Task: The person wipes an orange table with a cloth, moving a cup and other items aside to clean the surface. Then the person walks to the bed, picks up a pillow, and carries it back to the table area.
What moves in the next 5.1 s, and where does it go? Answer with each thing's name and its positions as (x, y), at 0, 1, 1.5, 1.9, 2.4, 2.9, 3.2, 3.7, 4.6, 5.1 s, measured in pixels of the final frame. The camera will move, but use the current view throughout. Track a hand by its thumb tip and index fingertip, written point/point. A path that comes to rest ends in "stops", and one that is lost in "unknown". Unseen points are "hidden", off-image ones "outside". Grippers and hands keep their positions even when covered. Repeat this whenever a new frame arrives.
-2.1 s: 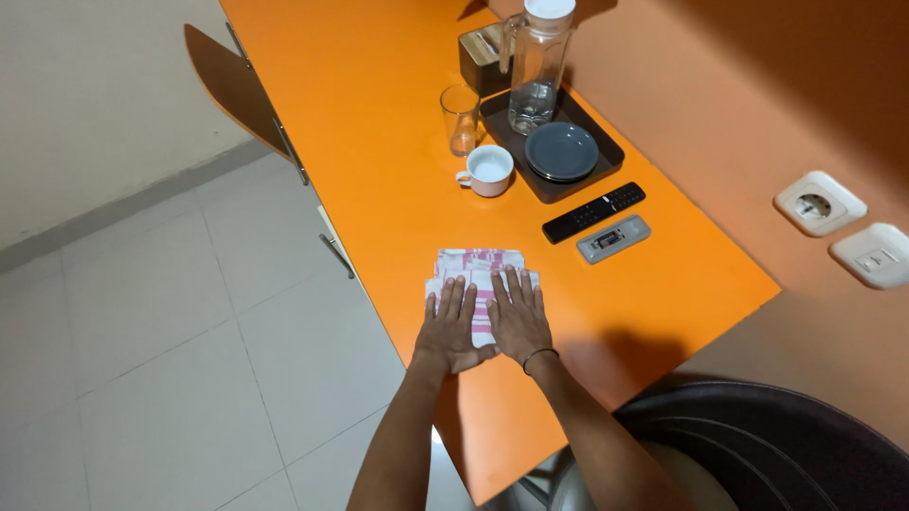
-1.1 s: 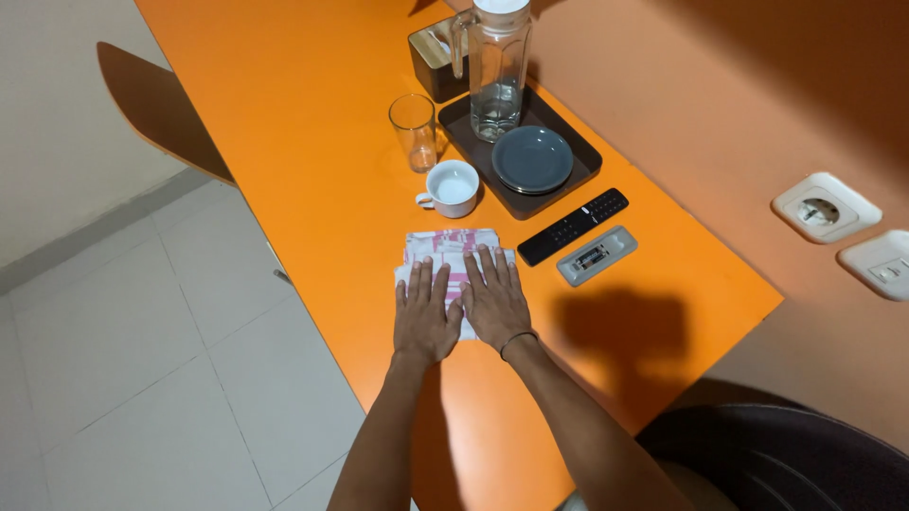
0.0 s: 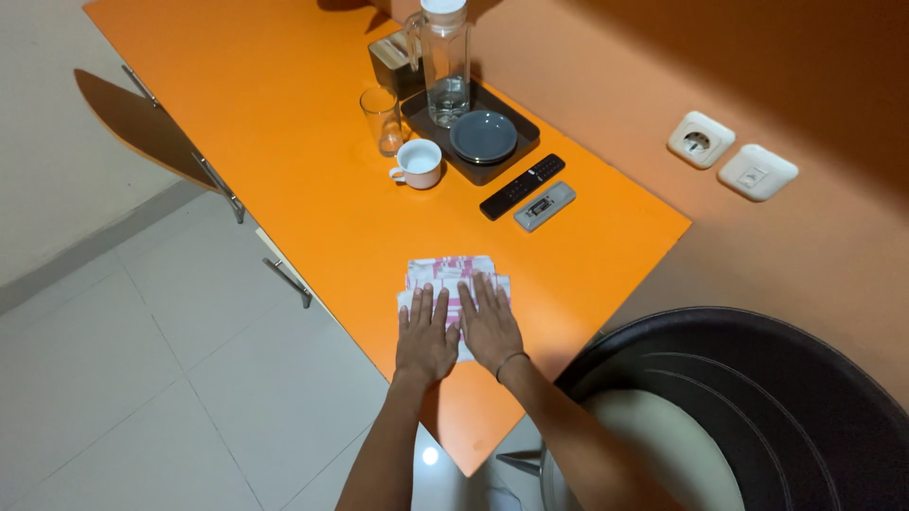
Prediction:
white and pink checked cloth: (453, 304) (454, 300) (465, 286) (472, 267) (460, 249) (461, 213) (451, 201) (449, 182) (436, 184) (421, 195)
white cup with handle: (419, 163) (419, 163) (419, 163) (419, 163) (419, 163) (419, 163) (419, 163) (419, 163) (410, 180) (411, 183)
left hand: (453, 320)/(440, 289) (450, 327)/(443, 294) (453, 304)/(443, 271) (444, 282)/(429, 250) (411, 255)/(395, 226) (406, 209)/(392, 181) (385, 192)/(368, 162) (380, 166)/(367, 143) (375, 170)/(370, 174) (361, 171)/(361, 178)
right hand: (462, 311)/(467, 280) (456, 351)/(454, 306) (468, 314)/(462, 292) (474, 288)/(460, 258) (477, 262)/(454, 223) (476, 223)/(461, 184) (471, 208)/(455, 173) (454, 188)/(450, 156) (444, 189)/(434, 158) (431, 200)/(423, 166)

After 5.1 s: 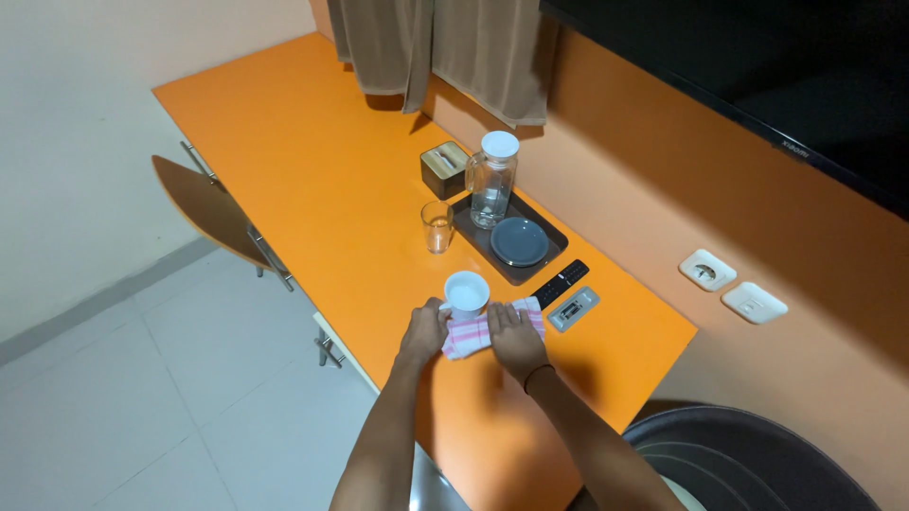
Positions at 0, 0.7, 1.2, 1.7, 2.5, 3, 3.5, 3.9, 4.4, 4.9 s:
white and pink checked cloth: (490, 326) (500, 321) (487, 323) (476, 347) (459, 340) (477, 321) (485, 318) (486, 343) (485, 345) (479, 353)
white cup with handle: (466, 295) (447, 280) (461, 299) (454, 324) (442, 323) (451, 296) (465, 271) (470, 264) stops
left hand: (445, 308)/(442, 310) (426, 305)/(425, 306) (441, 328)/(441, 326) (431, 354)/(435, 353) (422, 342)/(425, 341) (434, 311)/(434, 310) (449, 282)/(449, 284) (459, 274)/(456, 274) (469, 322)/(463, 304) (473, 356)/(474, 329)
right hand: (498, 331)/(492, 303) (514, 325)/(517, 323) (489, 323)/(480, 320) (478, 341)/(472, 340) (463, 335)/(459, 337) (482, 319)/(478, 325) (495, 348)/(488, 321) (477, 377)/(479, 347) (482, 386)/(476, 350) (486, 369)/(492, 342)

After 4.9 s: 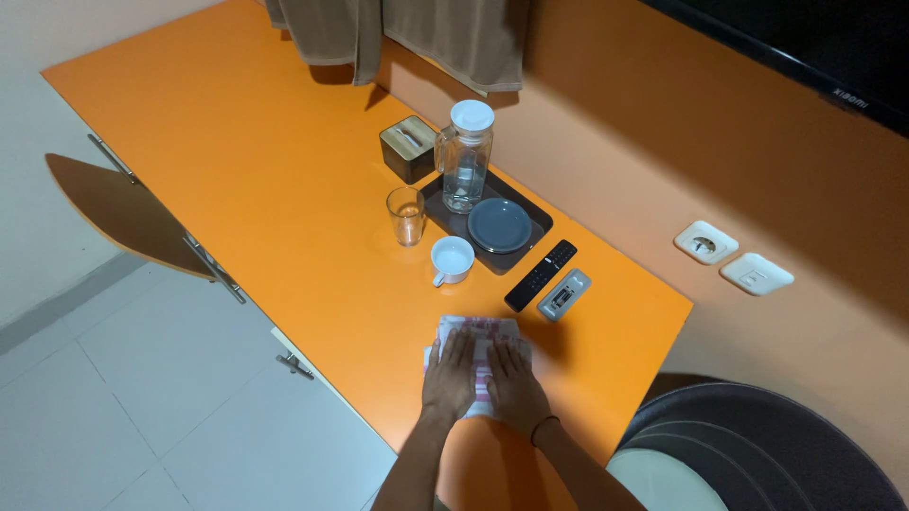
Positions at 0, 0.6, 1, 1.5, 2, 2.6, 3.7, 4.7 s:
white and pink checked cloth: (479, 363) (480, 355) (479, 357) (483, 389) (486, 397) (482, 366) (485, 419) (466, 375)
left hand: (473, 367)/(471, 336) (481, 356)/(470, 325) (480, 359)/(471, 328) (486, 392)/(471, 358) (489, 400)/(473, 367) (486, 369)/(469, 338) (492, 426)/(471, 393) (470, 378)/(451, 349)
right hand: (489, 380)/(492, 348) (489, 370)/(494, 335) (488, 372)/(490, 337) (493, 399)/(493, 369) (495, 406)/(496, 373) (493, 375)/(492, 344) (499, 428)/(493, 390) (476, 384)/(473, 349)

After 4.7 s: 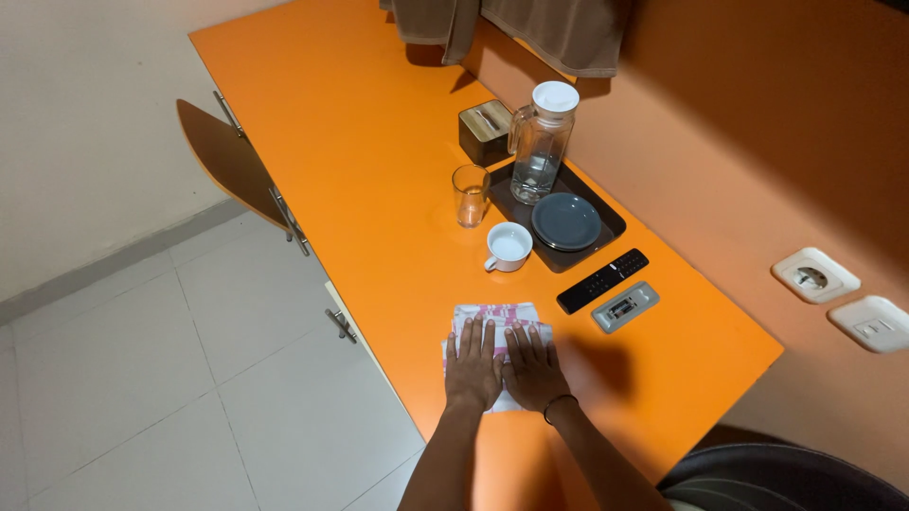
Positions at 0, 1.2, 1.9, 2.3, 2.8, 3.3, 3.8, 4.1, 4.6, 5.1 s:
white and pink checked cloth: (497, 353) (492, 406) (491, 392) (489, 363) (487, 342) (521, 362) (550, 354) (555, 352) (550, 353) (556, 373)
left hand: (501, 355)/(488, 323) (497, 409)/(482, 373) (495, 398)/(481, 362) (489, 369)/(486, 334) (485, 342)/(492, 308) (519, 367)/(534, 333) (551, 355)/(565, 320) (555, 354)/(567, 324) (549, 359)/(560, 329) (518, 364)/(515, 323)
right hand: (506, 366)/(510, 331) (504, 418)/(506, 379) (500, 410)/(504, 371) (490, 382)/(505, 349) (487, 362)/(509, 333) (517, 382)/(548, 360) (544, 369)/(573, 348) (552, 365)/(580, 346) (546, 372)/(576, 355) (519, 375)/(555, 353)

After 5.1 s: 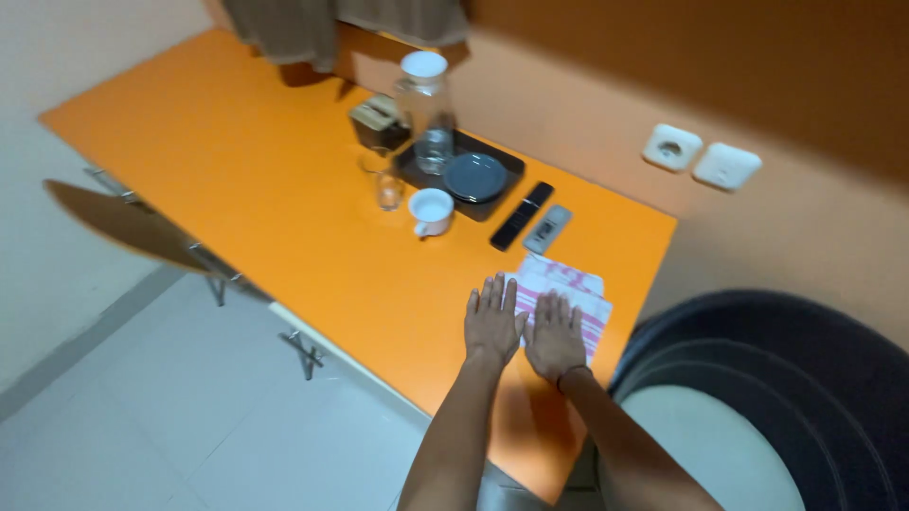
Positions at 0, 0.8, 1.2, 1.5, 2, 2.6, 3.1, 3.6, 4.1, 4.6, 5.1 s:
left hand: (525, 312)/(510, 279) outside outside outside unknown
right hand: (528, 322)/(550, 293) outside outside outside outside unknown

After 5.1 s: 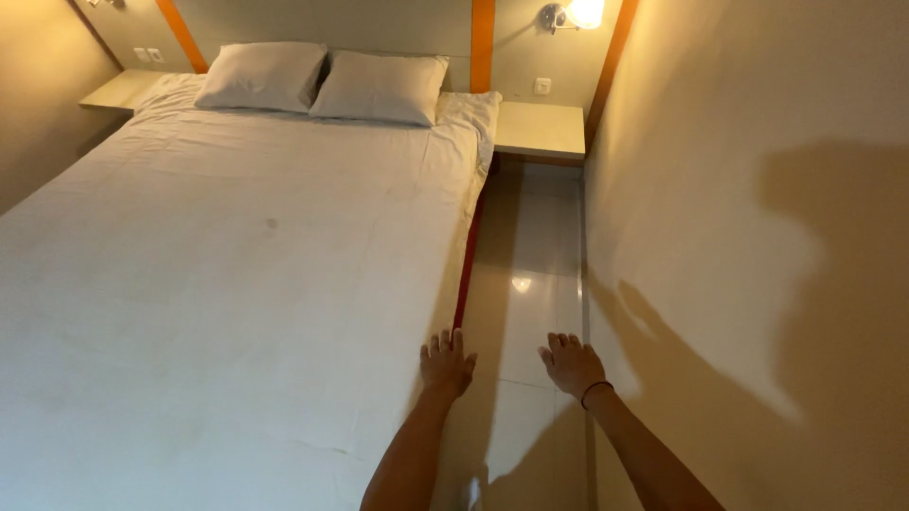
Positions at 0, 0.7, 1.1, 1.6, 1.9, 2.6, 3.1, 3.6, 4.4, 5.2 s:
white pillow: (381, 88) (381, 88) (381, 88) (381, 88) (381, 88) (381, 88) (381, 88) (381, 88) (381, 88) (349, 53)
left hand: (475, 355)/(456, 329) (453, 264)/(440, 245) (464, 190)/(449, 175) (455, 150)/(439, 140) (443, 126)/(429, 118) (424, 94)/(412, 90) (417, 95)/(403, 91) (413, 113)/(401, 106) (389, 109)/(381, 94) (365, 99)/(359, 92)
right hand: (543, 349)/(553, 336) (509, 268)/(520, 255) (502, 192)/(510, 185) (483, 145)/(483, 133) (471, 123)/(472, 113) (452, 91)/(454, 85) (443, 94)/(444, 88) (428, 114)/(428, 107) (389, 82)/(391, 67) (386, 77)/(377, 63)

